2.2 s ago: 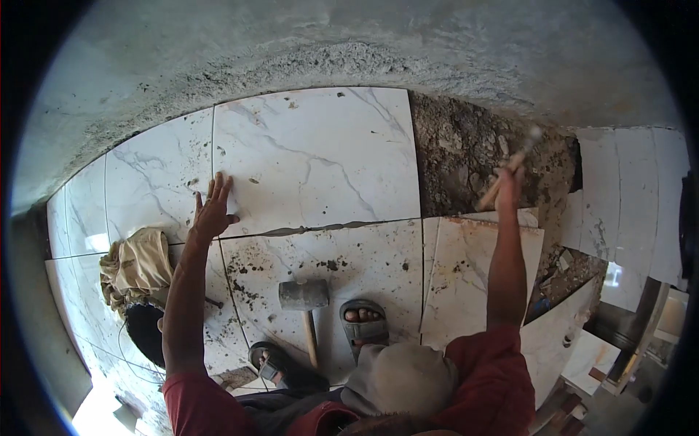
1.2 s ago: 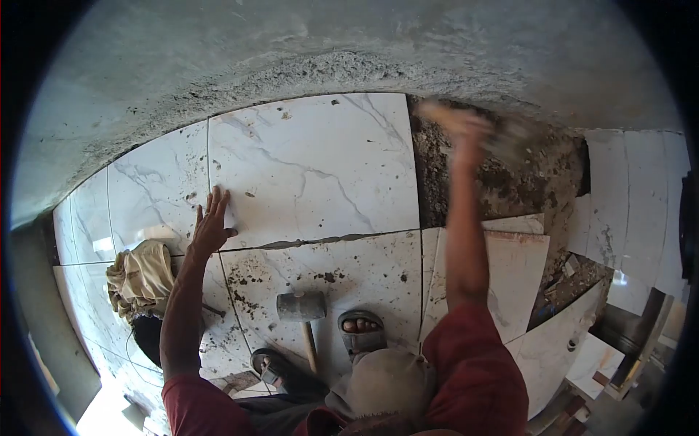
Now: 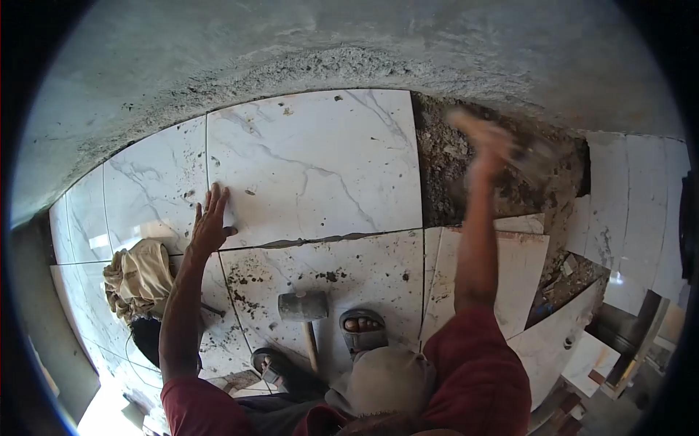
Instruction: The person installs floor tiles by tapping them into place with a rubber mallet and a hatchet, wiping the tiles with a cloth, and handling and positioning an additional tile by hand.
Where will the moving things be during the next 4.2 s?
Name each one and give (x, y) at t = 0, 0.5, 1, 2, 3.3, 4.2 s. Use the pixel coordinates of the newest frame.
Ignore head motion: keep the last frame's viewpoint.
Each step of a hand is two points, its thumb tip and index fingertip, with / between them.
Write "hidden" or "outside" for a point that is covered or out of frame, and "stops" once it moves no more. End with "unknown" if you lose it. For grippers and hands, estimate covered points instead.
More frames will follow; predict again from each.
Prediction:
hatchet with wooden handle: (498, 144) (471, 131) (502, 145) (489, 172) (526, 180) (499, 210)
right hand: (485, 128)/(486, 123) (452, 113)/(455, 111) (489, 131)/(489, 127) (473, 162)/(474, 158) (506, 170)/(505, 164) (491, 202)/(494, 198)

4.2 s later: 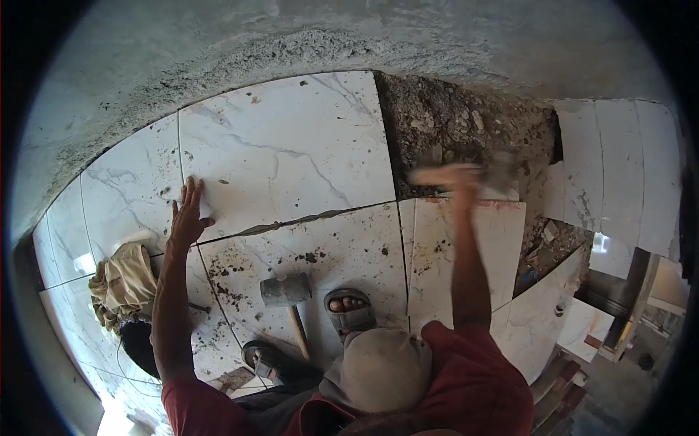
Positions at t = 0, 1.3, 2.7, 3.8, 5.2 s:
hatchet with wooden handle: (470, 175) (456, 177) (454, 154) (445, 110) (509, 167)
right hand: (461, 168)/(464, 164) (449, 169)/(452, 167) (446, 142)/(448, 143) (441, 117)/(449, 108) (499, 156)/(500, 155)

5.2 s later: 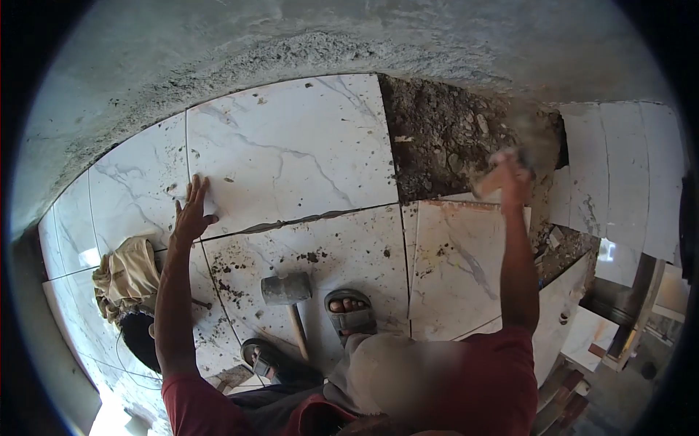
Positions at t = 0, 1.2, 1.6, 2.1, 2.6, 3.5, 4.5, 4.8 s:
hatchet with wooden handle: (511, 169) (454, 176) (449, 167) (470, 149) (468, 171) (451, 166) (453, 121) (451, 119)
right hand: (501, 158)/(502, 157) (460, 166)/(460, 165) (456, 157)/(454, 159) (471, 137)/(471, 138) (459, 165)/(460, 164) (451, 159)/(452, 161) (451, 107)/(449, 110) (439, 105)/(438, 108)

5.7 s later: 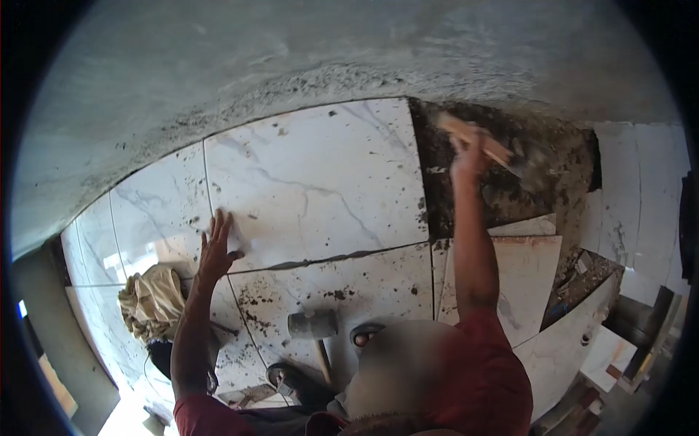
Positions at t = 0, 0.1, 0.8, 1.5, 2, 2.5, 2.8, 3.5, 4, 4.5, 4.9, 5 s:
hatchet with wooden handle: (491, 149) (496, 152) (463, 141) (479, 155) (488, 196) (400, 316) (410, 308) (395, 319) stops
left hand: (239, 257)/(228, 214) (240, 256)/(228, 213) (240, 256)/(227, 215) (238, 257)/(228, 214) (239, 256)/(226, 216) (247, 264)/(238, 235) (256, 303)/(250, 289) (291, 390)/(290, 373) (287, 389)/(284, 374) stops
right hand: (473, 128)/(477, 126) (482, 129)/(484, 128) (444, 128)/(446, 119) (453, 140)/(460, 135) (455, 202)/(456, 199) (395, 341)/(413, 331) (403, 337)/(422, 324) (180, 220)/(168, 166) (225, 215)/(223, 169) (300, 213)/(312, 181) (299, 216)/(312, 176) (294, 208)/(308, 162)

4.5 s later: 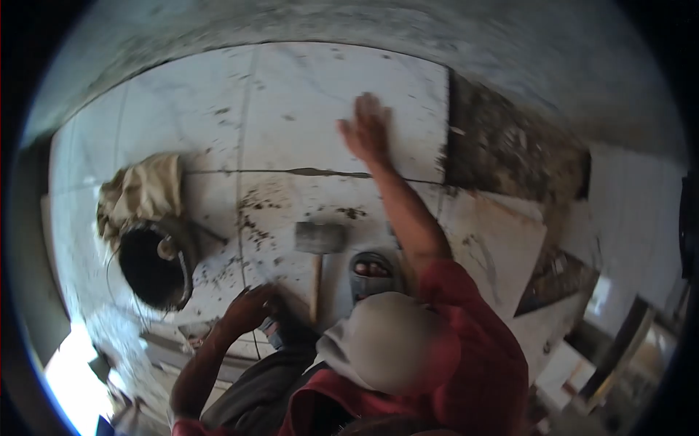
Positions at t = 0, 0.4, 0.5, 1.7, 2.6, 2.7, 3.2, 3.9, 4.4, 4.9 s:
hatchet with wooden handle: (398, 251) (398, 251) (398, 251) (513, 224) (485, 116) (499, 122) (478, 137) (422, 119) (434, 209) (398, 69)
left hand: (273, 312)/(274, 291) (270, 311)/(272, 289) (271, 314)/(272, 291) (413, 198)/(426, 179) unknown
right hand: (340, 123)/(361, 98) (346, 119)/(368, 90) (350, 105)/(377, 72) (504, 220)/(513, 203) (472, 111)/(480, 104) (477, 115)/(485, 109) (463, 132)/(472, 122) (400, 114)/(407, 110) (428, 198)/(430, 189) (391, 66)/(399, 62)

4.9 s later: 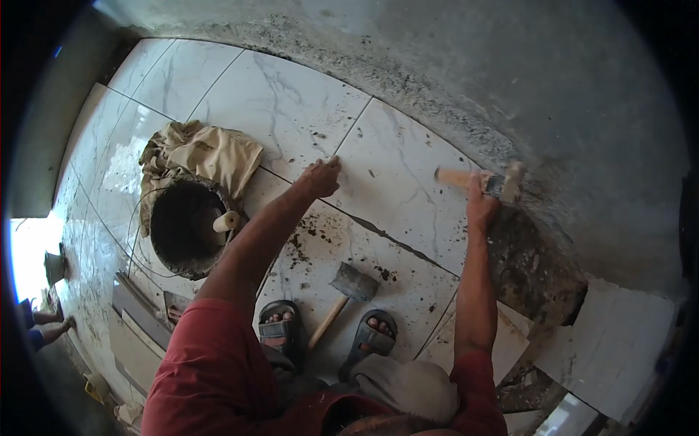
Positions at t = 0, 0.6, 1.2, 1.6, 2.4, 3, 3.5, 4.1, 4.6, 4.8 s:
hatchet with wooden handle: (483, 181) (453, 161) (494, 183) (490, 203) (402, 345) stops
beige cloth: (202, 155) (202, 155) (202, 155) (202, 155) (208, 151) (226, 146) (219, 102) (329, 113) (244, 118) (245, 146)
black mortar bucket with trowel in it: (193, 228) (193, 228) (193, 228) (193, 228) (193, 228) (193, 228) (193, 228) (193, 228) (189, 242) (173, 259)
left hand: (333, 186)/(336, 165) (331, 186)/(334, 169) (331, 187)/(332, 170) (332, 186)/(333, 171) (193, 174)/(196, 136) (210, 127)/(212, 113) (178, 60)/(174, 44) (141, 194)/(147, 196) (130, 258)/(147, 254) (120, 270)/(136, 265)
right hand: (475, 174)/(480, 173) (437, 152)/(441, 150) (492, 175)/(500, 179) (486, 199)/(491, 201) (397, 366)/(403, 368) (389, 371)/(396, 369) (280, 175)/(312, 114) (333, 110)/(339, 92) (232, 132)/(232, 117) (249, 165)/(234, 154)

